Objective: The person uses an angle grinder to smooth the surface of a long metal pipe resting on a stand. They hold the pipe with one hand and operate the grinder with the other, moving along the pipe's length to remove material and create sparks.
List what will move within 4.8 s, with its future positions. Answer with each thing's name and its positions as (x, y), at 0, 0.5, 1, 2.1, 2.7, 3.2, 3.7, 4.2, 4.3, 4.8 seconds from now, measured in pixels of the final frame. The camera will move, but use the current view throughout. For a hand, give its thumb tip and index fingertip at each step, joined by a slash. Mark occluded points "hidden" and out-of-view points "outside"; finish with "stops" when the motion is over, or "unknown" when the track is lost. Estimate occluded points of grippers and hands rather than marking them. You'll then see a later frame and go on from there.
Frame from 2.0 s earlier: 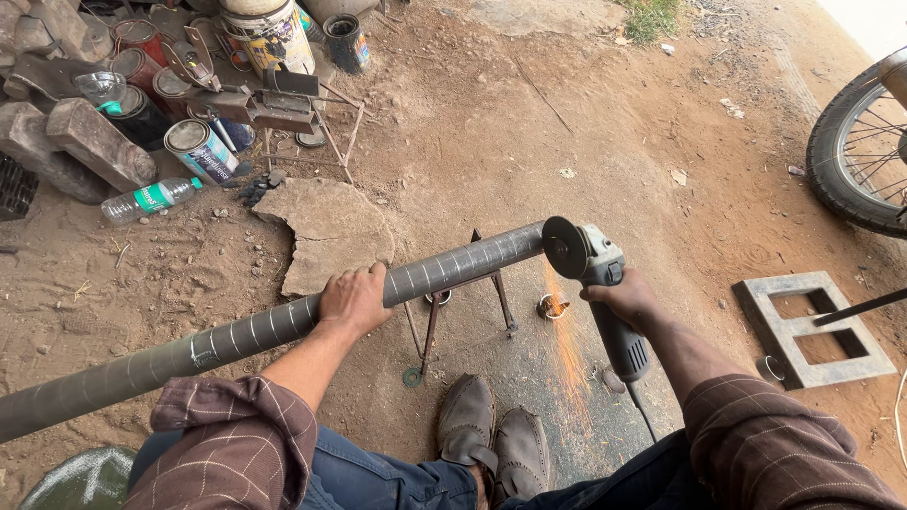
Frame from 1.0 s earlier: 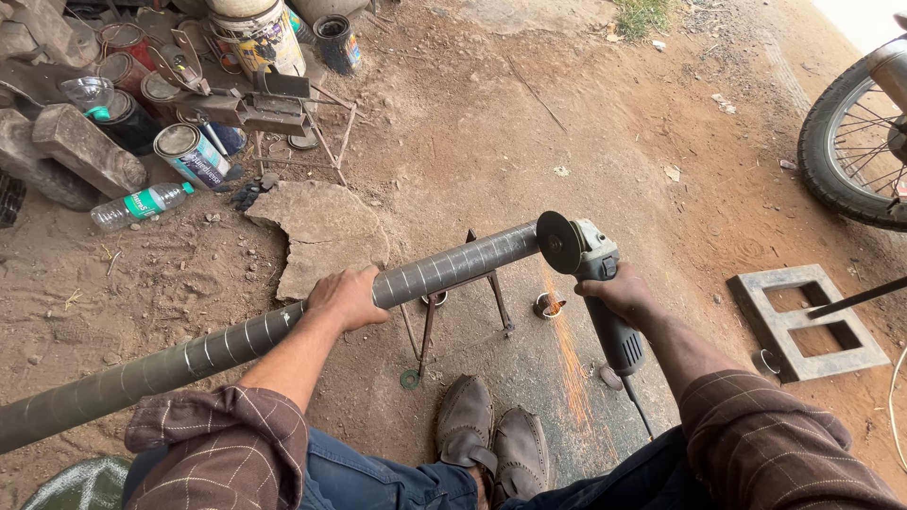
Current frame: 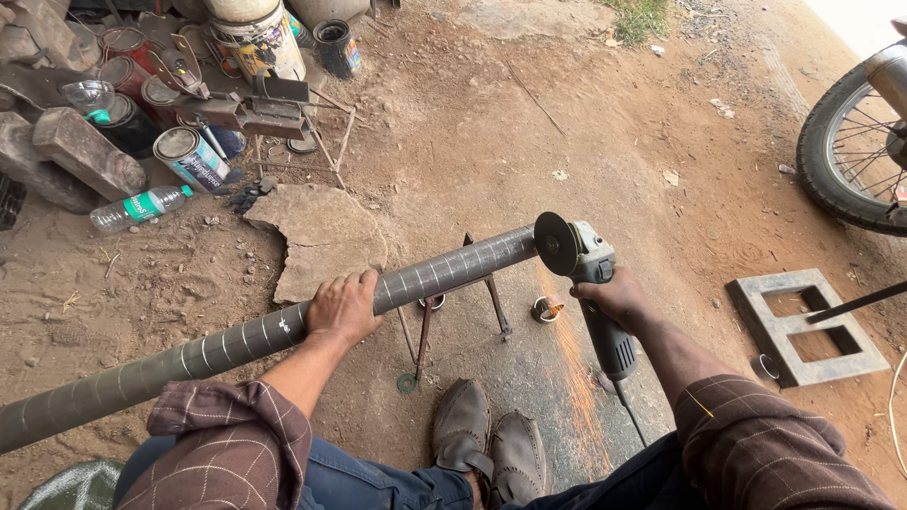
left hand: (380, 323)/(367, 283) (389, 327)/(367, 285) (387, 316)/(371, 284) (386, 314)/(372, 280) (394, 317)/(387, 254) (392, 316)/(376, 276) stops

